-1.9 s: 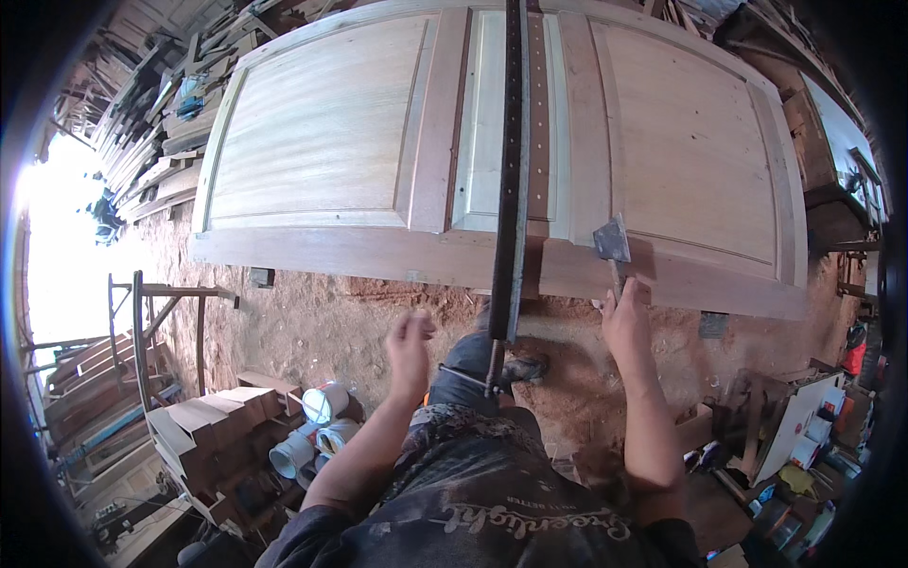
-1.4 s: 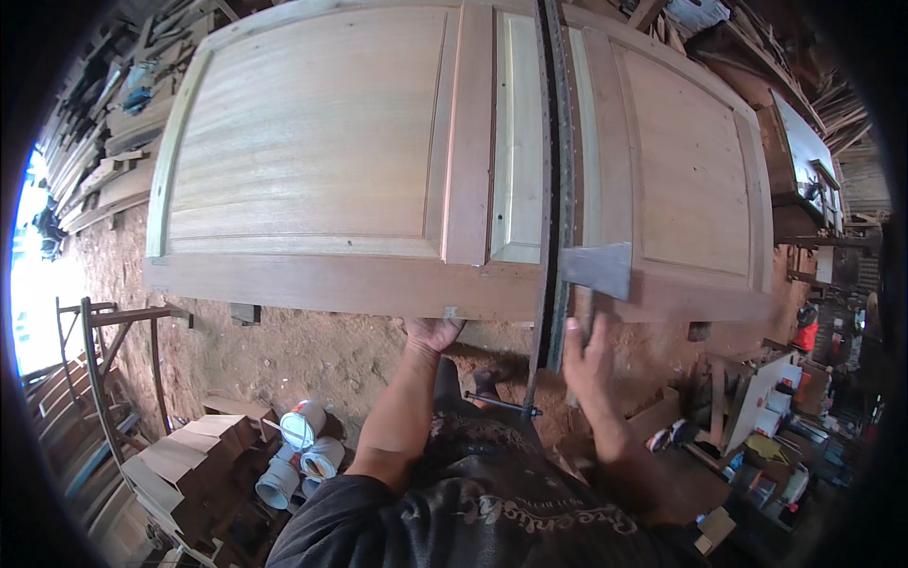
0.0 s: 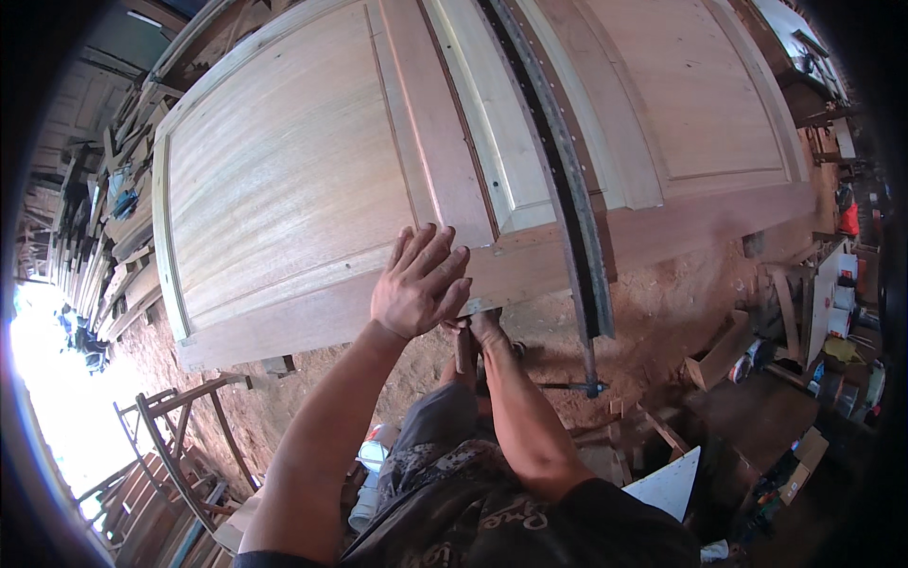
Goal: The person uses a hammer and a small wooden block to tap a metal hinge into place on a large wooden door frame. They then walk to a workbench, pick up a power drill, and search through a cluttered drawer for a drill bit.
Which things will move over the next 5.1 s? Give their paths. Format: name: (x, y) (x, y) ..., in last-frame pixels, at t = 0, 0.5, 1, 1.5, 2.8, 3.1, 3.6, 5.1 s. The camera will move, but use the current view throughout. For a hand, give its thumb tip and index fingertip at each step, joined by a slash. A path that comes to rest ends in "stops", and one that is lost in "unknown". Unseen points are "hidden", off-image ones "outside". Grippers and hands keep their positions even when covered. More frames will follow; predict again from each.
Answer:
hatchet-style hammer with wooden handle: (463, 341) (467, 345) (499, 411) (578, 407) hidden hidden hidden (766, 37)
left hand: (463, 281)/(463, 250) (462, 284)/(459, 253) (457, 280)/(457, 250) (612, 297)/(627, 259) (645, 258)/(644, 210) (643, 267)/(629, 205) (685, 218)/(676, 209) (760, 142)/(750, 140)
right hand: (466, 277)/(452, 297) (465, 275)/(452, 299) (497, 385)/(489, 398) (579, 413)/(569, 415) (742, 339)/(737, 342) (774, 308)/(770, 312) (789, 253)/(788, 257) (763, 33)/(763, 35)

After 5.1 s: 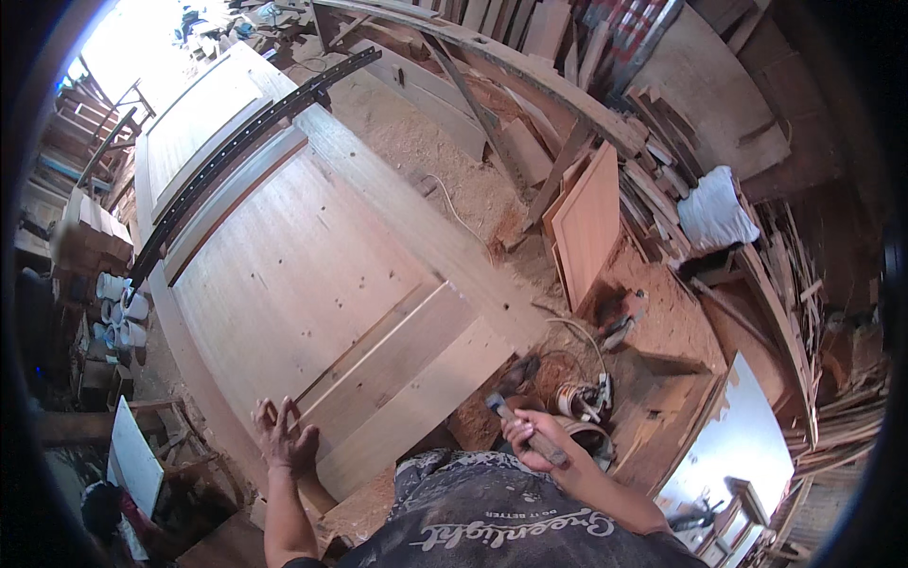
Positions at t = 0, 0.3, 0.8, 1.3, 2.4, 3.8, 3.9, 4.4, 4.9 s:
hatchet-style hammer with wooden handle: (522, 426) (591, 353) (629, 233) (578, 165) (439, 76) (386, 143) (388, 145) (393, 156) (387, 148)
left hand: (313, 429)/(286, 401) (362, 334)/(337, 331) (447, 210)/(410, 209) (332, 138)/(298, 148) (340, 149)/(330, 160) (326, 143)/(313, 148) stops
right hand: (525, 418)/(519, 418) (593, 358)/(585, 342) (622, 220)/(617, 229) (577, 156)/(571, 168) (443, 70)/(451, 81) (366, 162)/(370, 166) (369, 161)/(374, 165) (373, 168)/(374, 176) (358, 155)/(374, 163)

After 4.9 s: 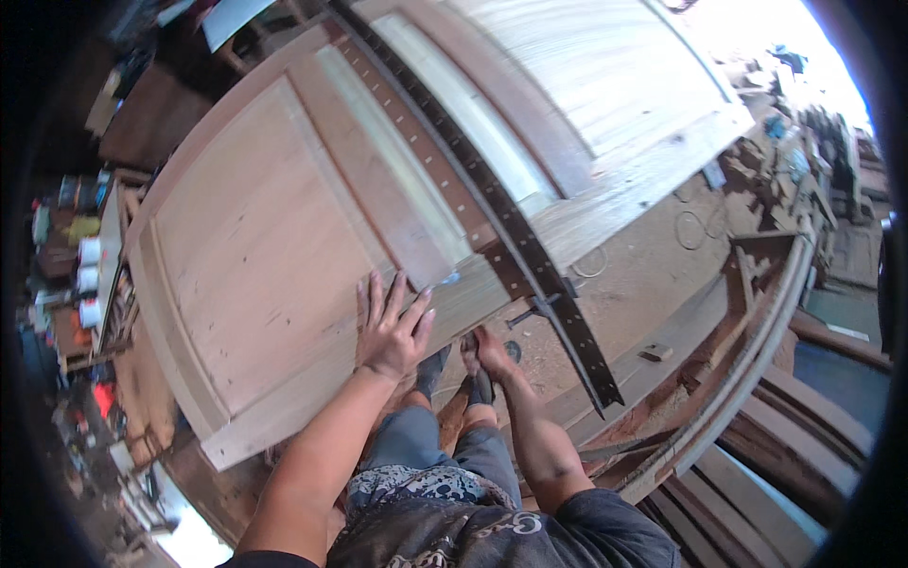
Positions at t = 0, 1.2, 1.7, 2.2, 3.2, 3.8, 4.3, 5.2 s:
hatchet-style hammer with wooden handle: (477, 366) (629, 386) (639, 335) (596, 283) (610, 304) (667, 335) (639, 254) (636, 249)
left hand: (430, 314)/(427, 292) (550, 221)/(566, 199) (567, 239)/(583, 229) (597, 230)/(564, 198) (595, 229)/(563, 197) (629, 265)/(607, 261) (472, 290)/(437, 283) (481, 288)/(456, 278)
right hand: (478, 323)/(465, 342) (627, 376)/(627, 391) (638, 319)/(632, 347) (564, 240)/(566, 264) (606, 285)/(605, 312) (665, 337)/(662, 352) (643, 257)/(635, 276) (632, 247)/(629, 265)

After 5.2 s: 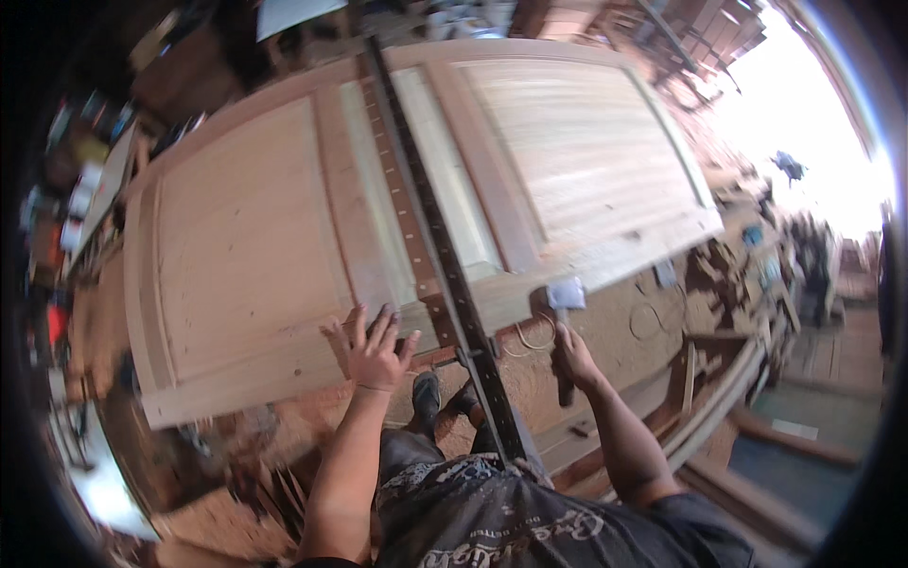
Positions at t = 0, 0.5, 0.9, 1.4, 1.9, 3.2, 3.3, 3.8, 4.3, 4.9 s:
hatchet-style hammer with wooden handle: (563, 327) (558, 326) (571, 320) (560, 319) (366, 337) hidden hidden hidden hidden hidden
left hand: (415, 332)/(396, 319) (412, 331)/(392, 316) (422, 340)/(400, 325) (378, 491)/(375, 485) (350, 484)/(353, 485) outside stops
right hand: (559, 324)/(555, 339) (536, 318)/(531, 331) (545, 313)/(560, 301) (549, 305)/(541, 314) (389, 319)/(391, 300) (206, 469)/(208, 462) (204, 466)/(205, 459) (244, 530)/(242, 523) (292, 562)/(293, 560) outside

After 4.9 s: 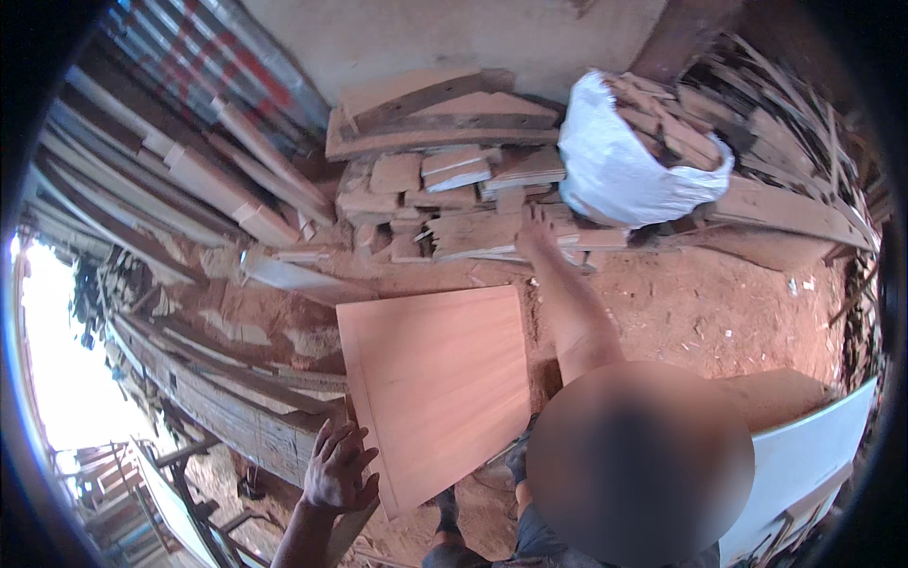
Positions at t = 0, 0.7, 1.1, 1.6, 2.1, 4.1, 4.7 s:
hatchet-style hammer with wooden handle: hidden hidden hidden (232, 550) (232, 550) (152, 477) (160, 479)
small wooden block: (511, 200) (511, 200) (522, 210) (527, 395) hidden (198, 530) (205, 529)
left hand: (374, 476)/(373, 454) (384, 478)/(378, 455) (384, 477)/(377, 457) (393, 476)/(383, 455) (347, 487)/(352, 432) (200, 525)/(210, 527) (210, 524)/(224, 528)
right hand: (519, 236)/(527, 202) (521, 257)/(535, 237) (518, 212)/(537, 191) (537, 373)/(538, 371) (347, 470)/(375, 430) (157, 466)/(157, 457) (158, 464)/(162, 458)

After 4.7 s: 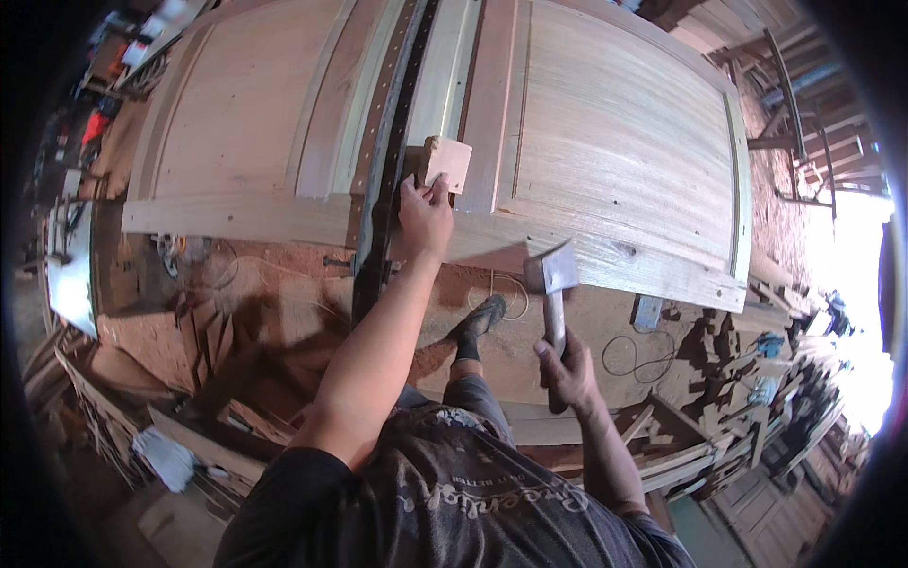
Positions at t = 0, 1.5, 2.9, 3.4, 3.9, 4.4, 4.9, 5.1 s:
hatchet-style hammer with wooden handle: (553, 304) (372, 121) (372, 101) (395, 102) (387, 109) (473, 112) (584, 309) (581, 304)
small wooden block: (445, 165) (449, 166) (449, 169) (447, 169) (446, 181) (444, 168) (408, 164) (430, 171)
left hand: (446, 175)/(415, 172) (451, 180)/(440, 180) (451, 184)/(438, 185) (449, 183)/(437, 194) (446, 183)/(433, 188) (448, 181)/(436, 178) (411, 183)/(396, 173) (431, 186)/(414, 175)
right hand: (538, 343)/(543, 342) (408, 120)/(411, 111) (428, 113)/(421, 102) (435, 117)/(438, 101) (437, 135)/(434, 121) (492, 146)/(510, 141) (580, 323)/(578, 334) (576, 322)/(576, 336)

